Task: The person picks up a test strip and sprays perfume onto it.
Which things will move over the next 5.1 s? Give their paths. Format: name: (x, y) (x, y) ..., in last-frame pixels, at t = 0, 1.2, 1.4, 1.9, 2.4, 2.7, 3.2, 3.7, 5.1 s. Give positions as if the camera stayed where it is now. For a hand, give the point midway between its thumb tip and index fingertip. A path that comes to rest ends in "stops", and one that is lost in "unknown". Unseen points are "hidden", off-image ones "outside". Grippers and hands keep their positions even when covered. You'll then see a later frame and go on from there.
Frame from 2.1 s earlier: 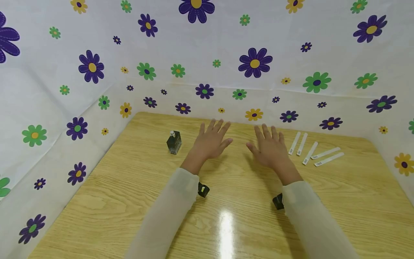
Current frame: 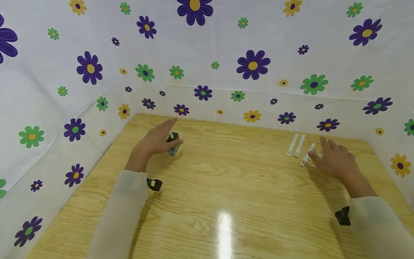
dark glass perfume bottle: (173, 144) (173, 143) (173, 142) (174, 142) (174, 142) (174, 142) (175, 142) (175, 142) (188, 134)
white paper test strip: hidden (324, 161) (326, 161) (336, 159) (338, 157) (341, 156) (335, 157) (334, 157) (315, 144)
left hand: (181, 130) (177, 142) (177, 142) (178, 142) (178, 142) (178, 141) (177, 141) (179, 142) (190, 129)
right hand: (314, 144) (319, 158) (322, 159) (332, 164) (333, 170) (338, 166) (342, 166) (344, 166) (317, 153)

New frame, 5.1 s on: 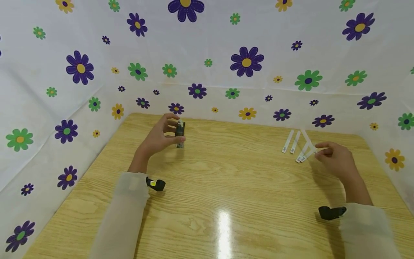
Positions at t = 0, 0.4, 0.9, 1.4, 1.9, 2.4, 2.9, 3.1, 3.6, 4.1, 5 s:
dark glass perfume bottle: (180, 134) (187, 135) (195, 136) (203, 135) (210, 133) (213, 134) stops
white paper test strip: (309, 141) (288, 139) (267, 136) (257, 135) (249, 133) (243, 132) (239, 132) stops
left hand: (184, 128) (190, 127) (200, 128) (212, 130) (220, 130) (222, 131) stops
right hand: (312, 150) (292, 148) (273, 145) (264, 143) (257, 140) (253, 140) stops

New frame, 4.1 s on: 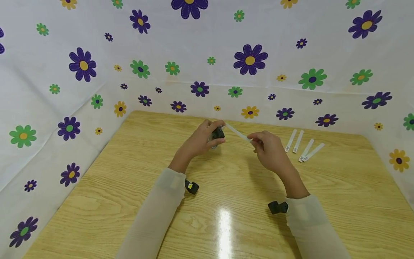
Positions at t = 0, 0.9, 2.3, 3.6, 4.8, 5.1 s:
white paper test strip: (239, 133) (239, 133) (239, 133) (249, 133) (259, 138) (257, 140)
right hand: (250, 140) (250, 140) (250, 140) (257, 139) (263, 141) (262, 143)

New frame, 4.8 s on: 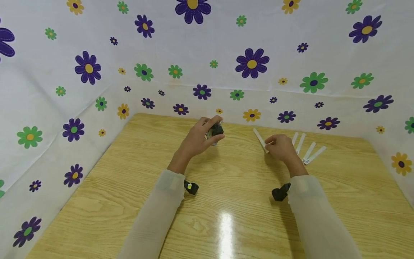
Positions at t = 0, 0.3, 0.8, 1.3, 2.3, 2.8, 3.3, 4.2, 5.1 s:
white paper test strip: (316, 155) (316, 155) (316, 155) (314, 155) (312, 156) (315, 153) (313, 151) (313, 151) (285, 139)
right hand: (265, 144) (264, 145) (275, 143) (294, 147) (305, 156) (311, 158) (312, 157) (315, 155) (290, 146)

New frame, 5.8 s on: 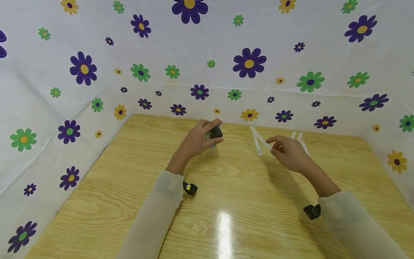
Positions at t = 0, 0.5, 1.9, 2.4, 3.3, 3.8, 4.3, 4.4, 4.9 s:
white paper test strip: (261, 138) (247, 140) (237, 140) (237, 139) (242, 137) (250, 138) (250, 141) stops
right hand: (267, 146) (255, 148) (244, 146) (244, 146) (249, 144) (254, 141) stops

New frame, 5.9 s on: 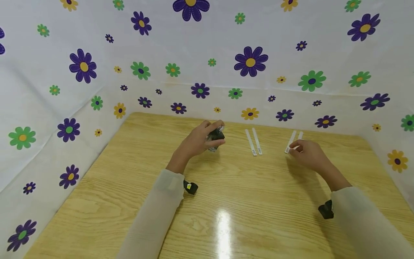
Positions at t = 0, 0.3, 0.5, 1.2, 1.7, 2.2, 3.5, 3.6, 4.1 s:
white paper test strip: (308, 154) (308, 154) (308, 154) (304, 152) (309, 150) (295, 143) (254, 136) (251, 135) (241, 139)
right hand: (287, 149) (299, 154) (304, 158) (311, 159) (314, 157) (301, 150) (262, 143) (259, 143) (250, 147)

